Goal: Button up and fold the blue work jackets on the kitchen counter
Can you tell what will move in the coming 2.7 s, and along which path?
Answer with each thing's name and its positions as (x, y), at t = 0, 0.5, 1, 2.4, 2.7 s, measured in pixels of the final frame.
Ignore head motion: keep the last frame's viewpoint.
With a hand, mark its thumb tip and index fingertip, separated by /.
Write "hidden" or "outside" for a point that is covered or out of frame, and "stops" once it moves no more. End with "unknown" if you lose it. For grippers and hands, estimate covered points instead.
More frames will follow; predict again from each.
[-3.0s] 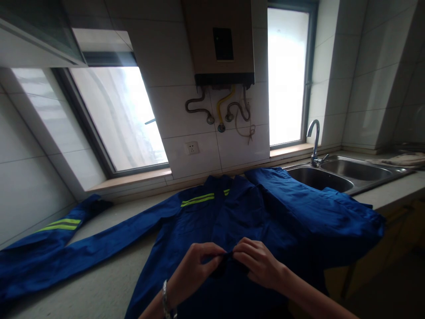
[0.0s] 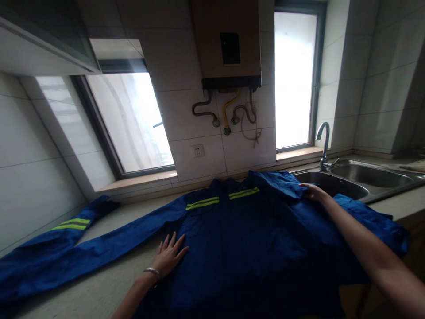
blue work jacket with yellow chest stripes: (229, 246) (229, 245) (228, 244) (226, 237) (226, 236)
left hand: (186, 248)/(183, 235) (186, 248)/(184, 235) (188, 244)/(184, 234) (185, 217)/(178, 212) (185, 217)/(178, 211)

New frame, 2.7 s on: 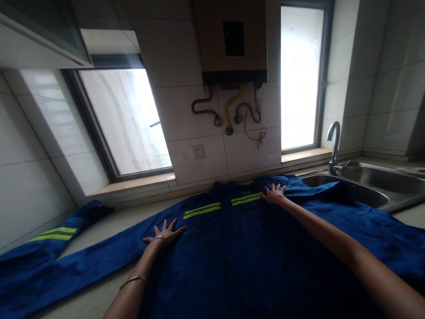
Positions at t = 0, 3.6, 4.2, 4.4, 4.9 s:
blue work jacket with yellow chest stripes: (230, 250) (232, 266) (233, 270) stops
right hand: (260, 195)/(266, 186) (281, 198)/(273, 185) (282, 261)/(265, 244) (282, 262)/(265, 248) (283, 266)/(268, 261)

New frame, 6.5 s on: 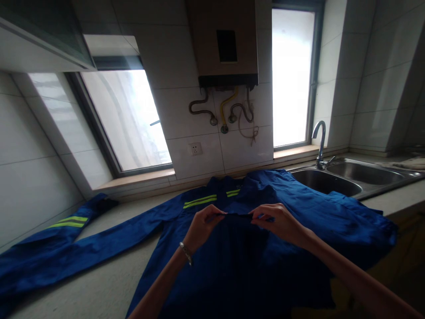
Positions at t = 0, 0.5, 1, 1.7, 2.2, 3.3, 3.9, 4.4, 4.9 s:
blue work jacket with yellow chest stripes: (223, 243) (223, 243) (223, 243) (224, 243) (223, 243) hidden hidden (223, 233) (221, 224)
left hand: (225, 218)/(223, 217) (225, 225)/(226, 218) (222, 224)/(224, 223) (227, 230)/(233, 228) (226, 230)/(233, 228) (195, 240)/(190, 227) (190, 242)/(189, 229) (196, 224)/(195, 217) (198, 222)/(198, 213)

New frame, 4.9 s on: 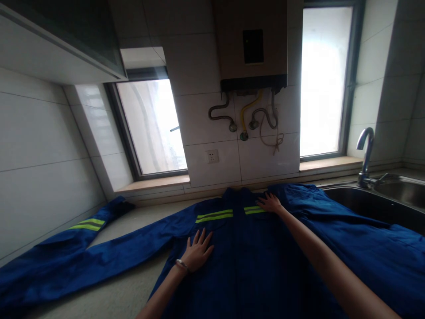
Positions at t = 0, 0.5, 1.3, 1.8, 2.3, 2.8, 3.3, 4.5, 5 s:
left hand: (213, 246)/(212, 232) (212, 251)/(212, 236) (218, 227)/(219, 228) (214, 225)/(215, 221) (228, 213)/(220, 203) (223, 209)/(226, 211) (222, 207)/(224, 206) (219, 207)/(224, 209) (220, 207)/(220, 211)
right hand: (258, 204)/(260, 197) (253, 201)/(257, 194) (246, 194)/(249, 187) (250, 195)/(248, 193) (258, 207)/(256, 207) (248, 218)/(248, 204) (254, 202)/(253, 203) (260, 198)/(258, 196) (261, 196)/(256, 191)

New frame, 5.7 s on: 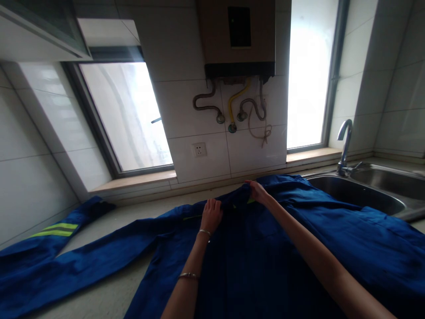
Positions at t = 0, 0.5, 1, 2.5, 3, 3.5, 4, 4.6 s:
blue work jacket with yellow chest stripes: (230, 253) (230, 253) (230, 253) (230, 254) (230, 251) (229, 252) (228, 245) (230, 244)
left hand: (220, 210)/(222, 206) (208, 209)/(211, 201) (205, 209)/(204, 208) (242, 203)/(241, 207) (243, 199)/(241, 197) (225, 202)/(216, 196) (209, 180)/(210, 186) (218, 205)/(215, 200)
right hand: (249, 187)/(245, 181) (245, 190)/(241, 187) (248, 193)/(243, 186) (246, 200)/(239, 195) (249, 198)/(240, 189) (243, 192)/(241, 188) (239, 188)/(234, 172) (232, 202)/(235, 195)

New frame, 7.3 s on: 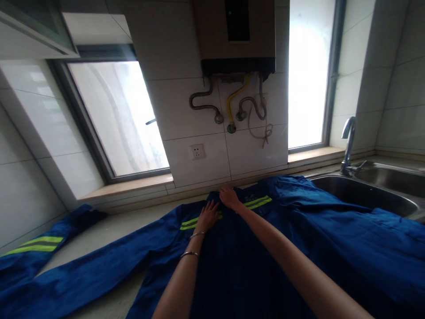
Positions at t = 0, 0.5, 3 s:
right hand: (223, 195)/(222, 194) (251, 189)/(250, 188) (215, 211)/(217, 204)

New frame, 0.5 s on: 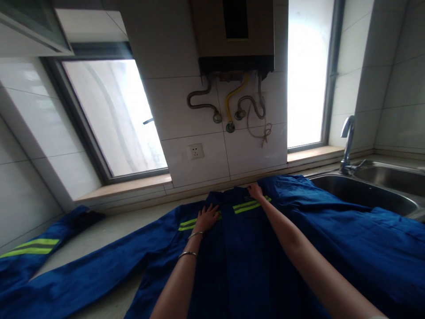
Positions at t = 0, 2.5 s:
right hand: (250, 189)/(249, 188) (213, 212)/(215, 205)

